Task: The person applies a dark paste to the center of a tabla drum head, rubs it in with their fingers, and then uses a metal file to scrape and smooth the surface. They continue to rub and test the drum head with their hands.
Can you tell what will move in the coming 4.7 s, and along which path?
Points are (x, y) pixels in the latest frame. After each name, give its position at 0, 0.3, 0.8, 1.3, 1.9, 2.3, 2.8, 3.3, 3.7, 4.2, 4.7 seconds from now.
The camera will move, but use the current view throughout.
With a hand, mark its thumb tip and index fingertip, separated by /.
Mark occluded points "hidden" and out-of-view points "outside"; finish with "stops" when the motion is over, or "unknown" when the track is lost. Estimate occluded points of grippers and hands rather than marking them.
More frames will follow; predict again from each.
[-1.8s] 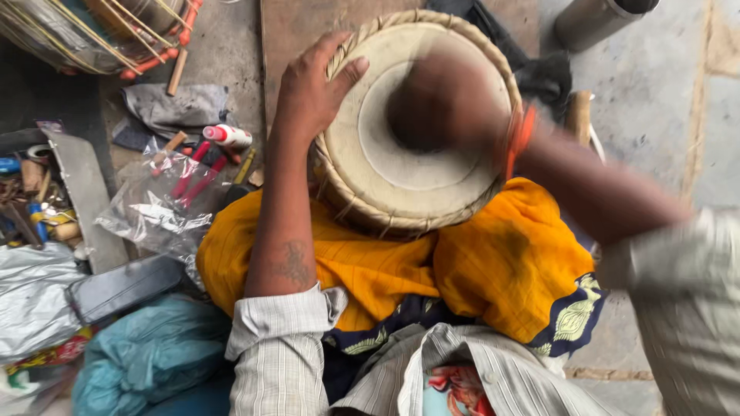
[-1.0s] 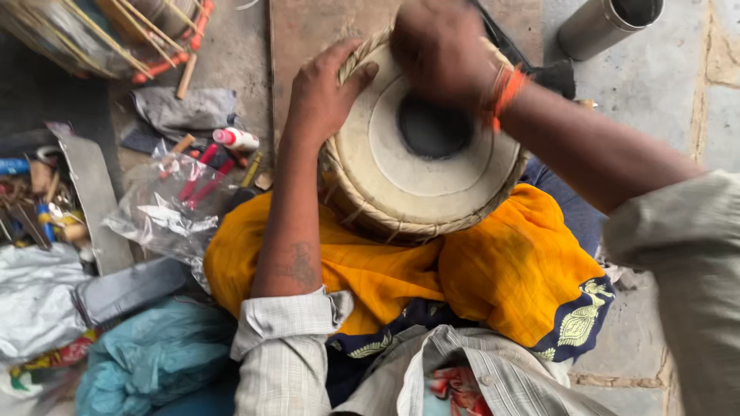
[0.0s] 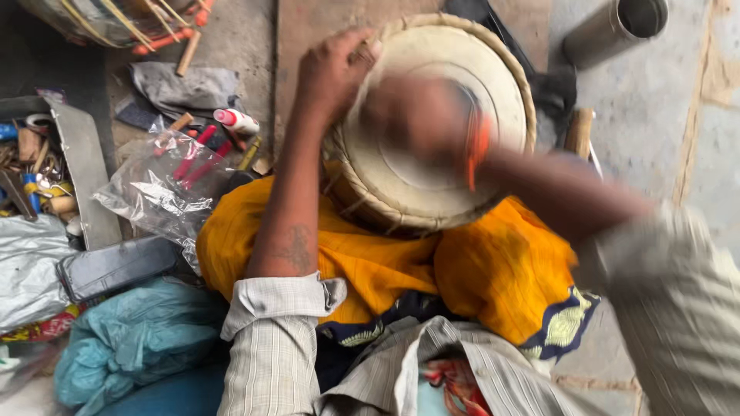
left hand: (371, 49)/(368, 28) (374, 47)/(367, 38) (374, 45)/(368, 35) (370, 47)/(363, 38) (368, 43)/(363, 32) (369, 43)/(362, 32) (366, 47)/(358, 36) (364, 47)/(355, 34) (363, 48)/(357, 35) (362, 48)/(357, 38) (364, 53)/(355, 47)
right hand: (379, 117)/(386, 108) (368, 191)/(372, 180) (395, 52)/(386, 42) (406, 113)/(399, 100) (416, 78)/(419, 67) (429, 75)/(445, 75) (411, 180)/(424, 168) (409, 168)/(422, 156) (407, 130)/(420, 122) (392, 70)/(408, 67) (374, 201)/(384, 183)

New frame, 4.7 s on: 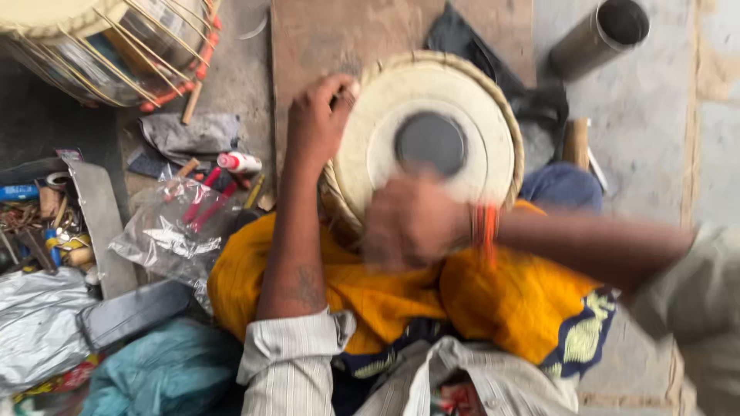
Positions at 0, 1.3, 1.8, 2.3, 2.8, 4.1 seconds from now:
tabla drum with cream head and black center: (429, 146) (419, 141) (428, 149) (426, 141) (403, 123) (427, 148)
left hand: (356, 89)/(348, 83) (376, 77)/(374, 52) (356, 65)/(384, 65) (365, 71)/(379, 61) (329, 75)/(311, 87) (396, 95)/(374, 45)
right hand: (377, 231)/(386, 212) (376, 109)/(400, 100) (354, 160)/(367, 147) (370, 197)/(381, 188) (395, 84)/(411, 79) (386, 238)/(386, 220)

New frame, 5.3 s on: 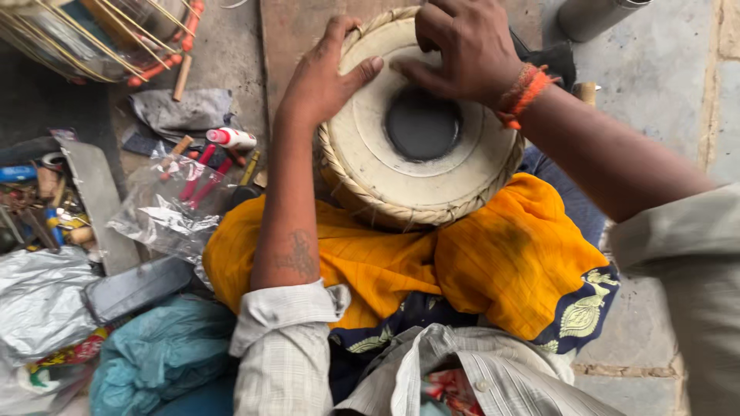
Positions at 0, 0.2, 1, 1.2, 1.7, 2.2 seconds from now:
left hand: (380, 62)/(353, 23) (382, 68)/(356, 27) (371, 46)/(367, 23) (365, 47)/(362, 25) (365, 49)/(365, 26) (355, 50)/(354, 34)
right hand: (390, 100)/(417, 89) (380, 228)/(399, 205) (370, 138)/(380, 128) (367, 199)/(379, 186) (389, 136)/(407, 131) unknown

